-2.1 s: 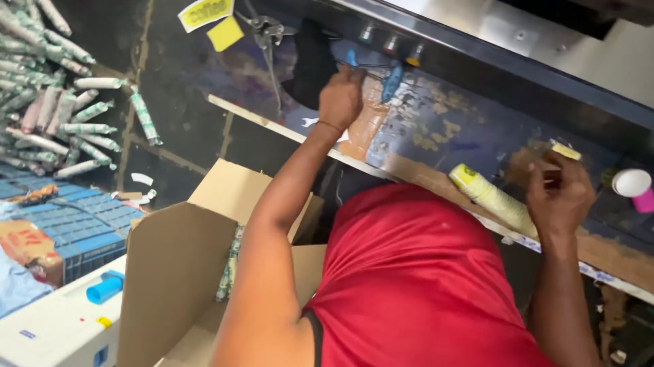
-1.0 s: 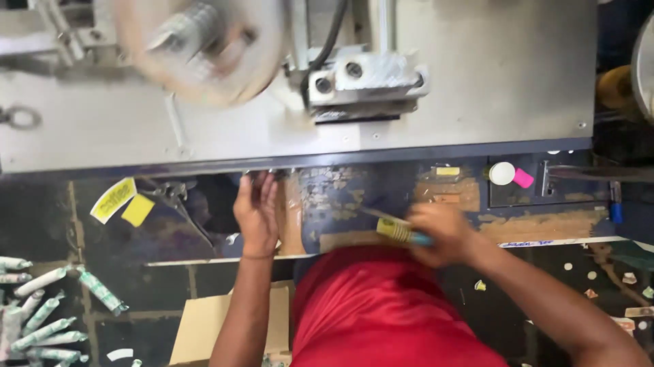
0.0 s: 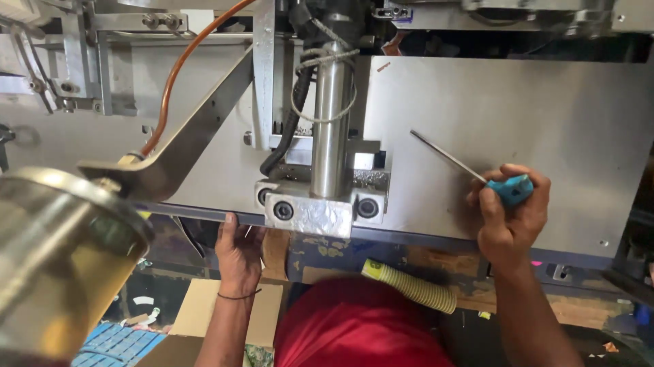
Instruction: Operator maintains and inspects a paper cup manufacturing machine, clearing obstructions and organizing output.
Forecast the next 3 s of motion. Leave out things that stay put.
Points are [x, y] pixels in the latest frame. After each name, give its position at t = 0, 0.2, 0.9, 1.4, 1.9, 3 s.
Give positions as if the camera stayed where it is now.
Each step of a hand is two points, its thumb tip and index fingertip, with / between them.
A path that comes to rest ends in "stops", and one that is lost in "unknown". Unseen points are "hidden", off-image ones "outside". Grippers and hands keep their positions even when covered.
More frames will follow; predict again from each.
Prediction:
blue T-handle hex key: [490, 185] [489, 184] [522, 22] [445, 21] [431, 20] [418, 26]
right hand: [488, 189]/[505, 173] [486, 190]/[505, 176] [510, 34]/[515, 28] [424, 24]/[436, 24] [414, 17]/[422, 12] [416, 37]/[419, 24]

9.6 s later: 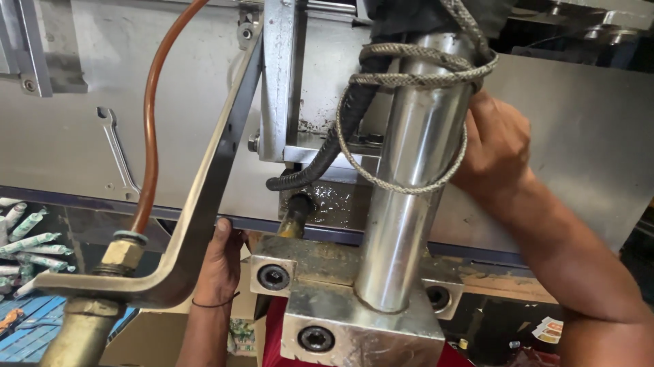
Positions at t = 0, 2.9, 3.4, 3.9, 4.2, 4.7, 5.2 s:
large steel open-ended wrench: hidden outside outside outside [340, 338] [415, 81] [416, 43]
left hand: [223, 225]/[231, 214] outside outside unknown

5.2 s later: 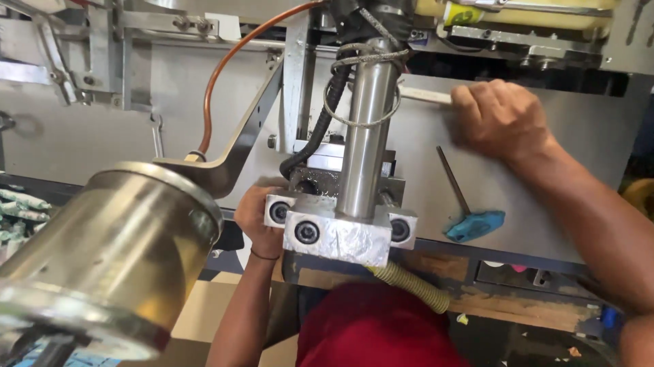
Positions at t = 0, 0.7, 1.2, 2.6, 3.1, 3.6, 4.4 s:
large steel open-ended wrench: [434, 98] [455, 74] [475, 82] outside outside outside outside
right hand: [467, 92]/[466, 83] [481, 90]/[481, 79] [511, 93]/[516, 85] outside outside outside outside

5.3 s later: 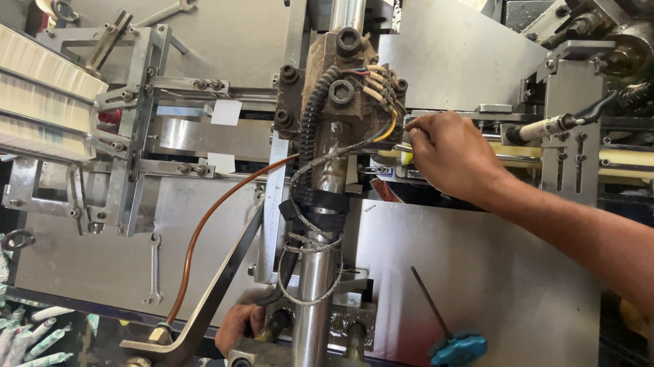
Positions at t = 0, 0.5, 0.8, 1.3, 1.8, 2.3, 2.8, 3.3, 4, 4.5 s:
large steel open-ended wrench: [408, 131] [406, 130] [403, 132] [413, 137] [414, 130] [493, 101] [501, 314] outside outside outside
left hand: [260, 305]/[262, 312] [260, 301]/[260, 305] [260, 299]/[260, 305] [267, 302]/[267, 305] [270, 303]/[267, 308] [266, 306]/[263, 310] [216, 321]/[215, 307] [196, 312]/[212, 282] [246, 311]/[253, 303] [360, 339]/[360, 325]
right hand: [415, 131]/[411, 134] [415, 132]/[411, 134] [413, 132]/[410, 136] [424, 129]/[424, 129] [422, 117]/[425, 117] [541, 102]/[528, 108] [527, 338]/[528, 322] outside outside outside

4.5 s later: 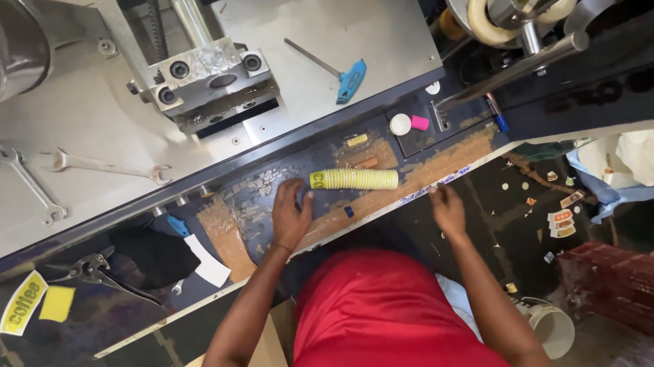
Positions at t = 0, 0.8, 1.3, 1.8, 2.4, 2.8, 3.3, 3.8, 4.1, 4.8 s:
stack of yellow paper cups: hidden hidden hidden outside [533, 134] [499, 158] [496, 173] [457, 190] [447, 201] [471, 174]
left hand: [307, 193]/[300, 182] [291, 180]/[288, 177] [275, 196]/[271, 189] [419, 204]/[412, 181] [468, 189]/[464, 163] [434, 187]/[458, 190] [436, 197]/[475, 218] [438, 223]/[416, 178] [453, 216]/[415, 179] [438, 195]/[405, 168]
right hand: [435, 188]/[437, 187] [462, 131]/[466, 136] unknown

